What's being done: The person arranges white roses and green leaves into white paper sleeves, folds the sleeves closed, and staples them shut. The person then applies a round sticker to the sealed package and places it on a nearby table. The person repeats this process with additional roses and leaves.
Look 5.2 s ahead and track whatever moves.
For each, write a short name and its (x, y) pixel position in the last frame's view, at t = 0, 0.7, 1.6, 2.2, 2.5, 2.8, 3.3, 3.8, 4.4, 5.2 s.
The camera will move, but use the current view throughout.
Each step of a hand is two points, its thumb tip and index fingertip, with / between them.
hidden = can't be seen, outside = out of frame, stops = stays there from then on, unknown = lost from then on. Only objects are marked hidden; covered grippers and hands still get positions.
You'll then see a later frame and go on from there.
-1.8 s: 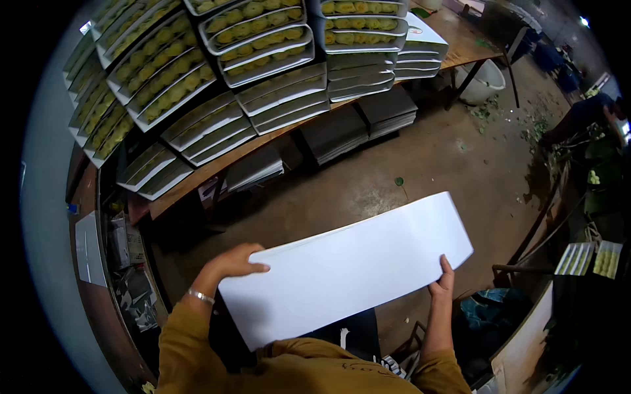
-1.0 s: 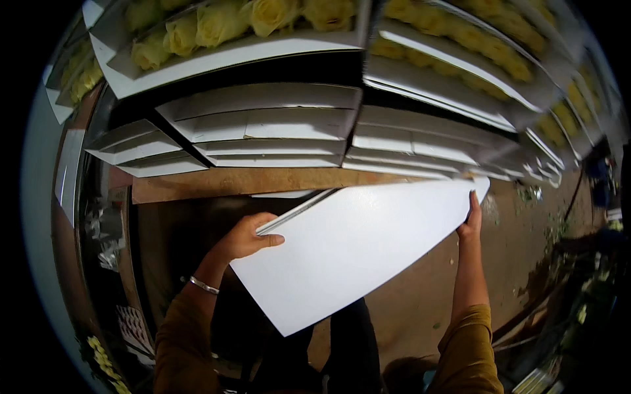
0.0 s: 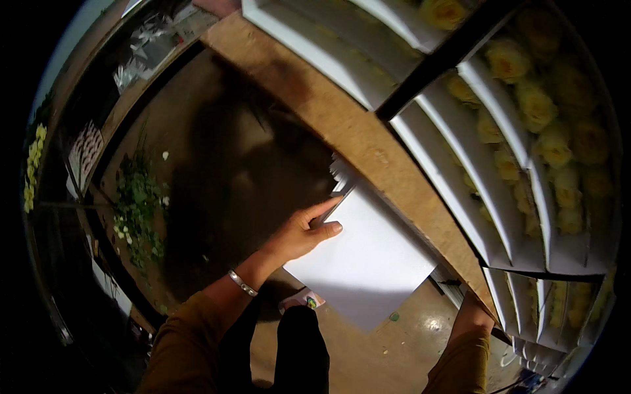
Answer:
stack of long white cardboard sheets: (373, 251) (410, 231) (385, 228) stops
left hand: (343, 229)/(341, 202) (348, 198)/(339, 180) (208, 315)/(207, 308) (257, 303)/(268, 298) (270, 385)/(279, 382) outside outside outside outside outside
right hand: (505, 267)/(492, 254) (462, 243)/(467, 239) (318, 367)/(318, 371) (254, 375)/(246, 371) (206, 378)/(204, 373) (176, 358)/(180, 353) (178, 261)/(178, 260) unknown

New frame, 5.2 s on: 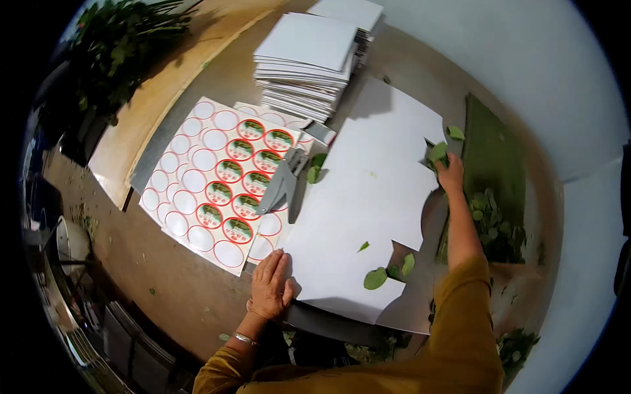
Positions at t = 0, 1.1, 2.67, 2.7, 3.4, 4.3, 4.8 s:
stack of notched white sleeve sheets: (271, 229) (271, 229) (289, 202) (289, 202) (268, 277) (151, 337) (75, 258)
left hand: (290, 280)/(286, 256) (263, 338)/(263, 329) (264, 223)/(264, 223) (264, 223)/(264, 222) (244, 305)/(251, 299) outside (141, 372)/(122, 366)
right hand: (437, 161)/(449, 153) (321, 313)/(329, 306) (326, 225)/(329, 226) (326, 226)/(329, 227) (315, 300)/(310, 306) (172, 326)/(176, 330) (48, 237)/(65, 176)

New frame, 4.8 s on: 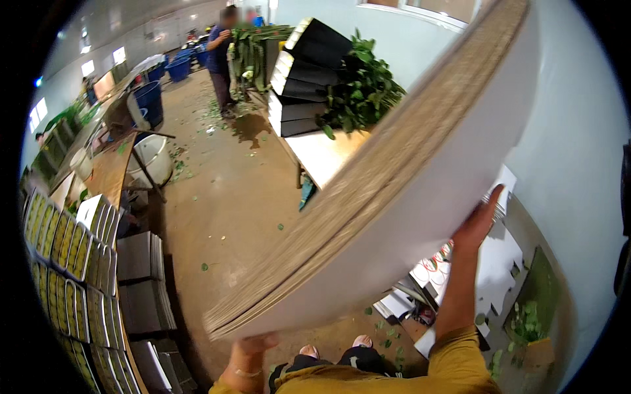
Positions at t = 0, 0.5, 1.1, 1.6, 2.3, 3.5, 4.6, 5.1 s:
stack of notched white sleeve sheets: (399, 197) (557, 242) (492, 277) (483, 286) (500, 280) stops
stack of square white cards: (483, 200) (483, 200) (483, 200) (483, 200) (483, 200) (477, 194) (480, 153) (480, 153)
left hand: (289, 318)/(278, 299) (493, 251)/(489, 233) (450, 299)/(442, 292) (436, 310)/(438, 301) (416, 266)/(419, 265) (455, 182)/(451, 196) (442, 153)/(442, 159) (466, 196)/(471, 193)
right hand: (500, 193)/(474, 176) (608, 244)/(601, 240) (520, 282)/(511, 296) (506, 302)/(508, 305) (500, 265)/(497, 266) (480, 222)/(475, 223) (488, 222)/(490, 219) (487, 230)/(488, 228)

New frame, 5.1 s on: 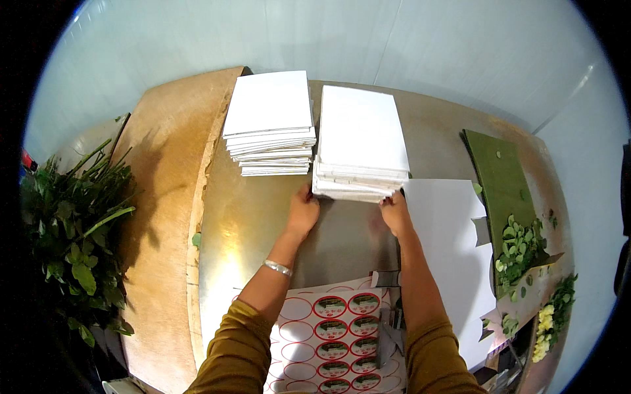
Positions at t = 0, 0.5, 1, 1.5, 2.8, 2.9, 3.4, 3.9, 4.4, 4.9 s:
stack of square white cards: (270, 120) (270, 120) (284, 118) (343, 111) (316, 142) (316, 142) (316, 142) hidden hidden hidden
stack of square white cards: (361, 141) (368, 218) (373, 220) (365, 222) (355, 202) (355, 202) (355, 202) hidden hidden hidden
left hand: (312, 200)/(315, 182) (248, 216)/(260, 219) (247, 132)/(264, 133) (302, 130)/(315, 132) outside outside outside outside outside outside
right hand: (383, 202)/(381, 194) (412, 265)/(412, 253) (419, 204)/(402, 208) (415, 188)/(398, 199) outside outside outside outside (87, 364)/(90, 365) (58, 291)/(60, 288)

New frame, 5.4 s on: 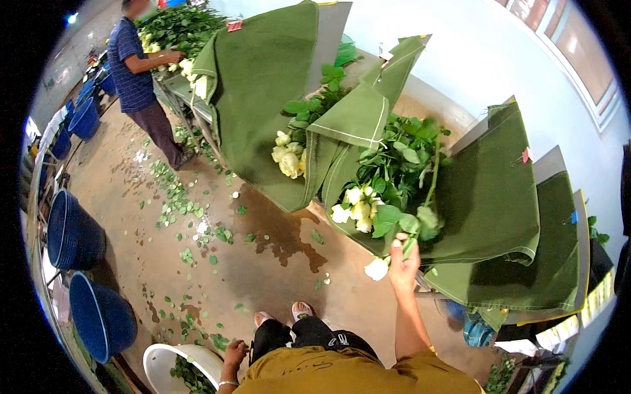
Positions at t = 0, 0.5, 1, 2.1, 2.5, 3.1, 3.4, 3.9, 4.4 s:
long-stemmed white rose: (406, 241) (415, 159) (388, 199) hidden hidden hidden hidden hidden hidden
left hand: (242, 344)/(244, 342) (233, 332)/(234, 330) (211, 314)/(215, 314) (150, 275)/(154, 280) (148, 259)/(152, 262) (111, 210)/(113, 213) (104, 207)/(106, 211) (106, 180)/(107, 184) (97, 153)/(97, 153)
right hand: (396, 241)/(398, 236) (401, 169)/(406, 167) (367, 240)/(367, 245) (203, 191)/(207, 194) (205, 202)/(206, 205) (160, 174)/(161, 177) (139, 153)/(140, 155) (123, 131)/(125, 133) (131, 116)/(131, 117)

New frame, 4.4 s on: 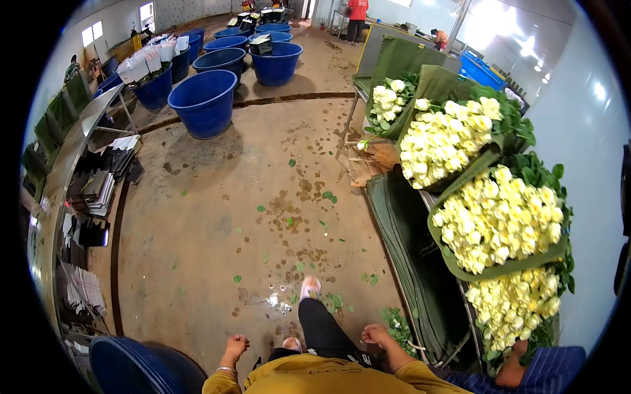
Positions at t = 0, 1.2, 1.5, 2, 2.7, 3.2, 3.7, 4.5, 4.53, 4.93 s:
long-stemmed white rose: (373, 143) (375, 130) (354, 75) (414, 105) hidden hidden hidden hidden hidden hidden
bunch of leafy white roses: (391, 100) (391, 100) (391, 100) (391, 100) (413, 99) (421, 109) (417, 96) (420, 105) (420, 103) (402, 110)
left hand: (244, 339)/(247, 342) (233, 183)/(233, 187) (264, 157)/(264, 160) (313, 131)/(314, 135) (415, 99)/(409, 112) (424, 104)/(426, 115) (410, 103)/(411, 108) (396, 104)/(403, 106) (396, 103)/(403, 105) (360, 104)/(360, 108)
right hand: (365, 327)/(363, 328) (368, 131)/(368, 132) (335, 84)/(338, 77) (416, 93)/(425, 98) (421, 112)/(417, 124) (425, 128)/(428, 135) (420, 95)/(437, 109) (415, 116)/(428, 119) (413, 111)/(426, 113) (352, 151)/(355, 159)

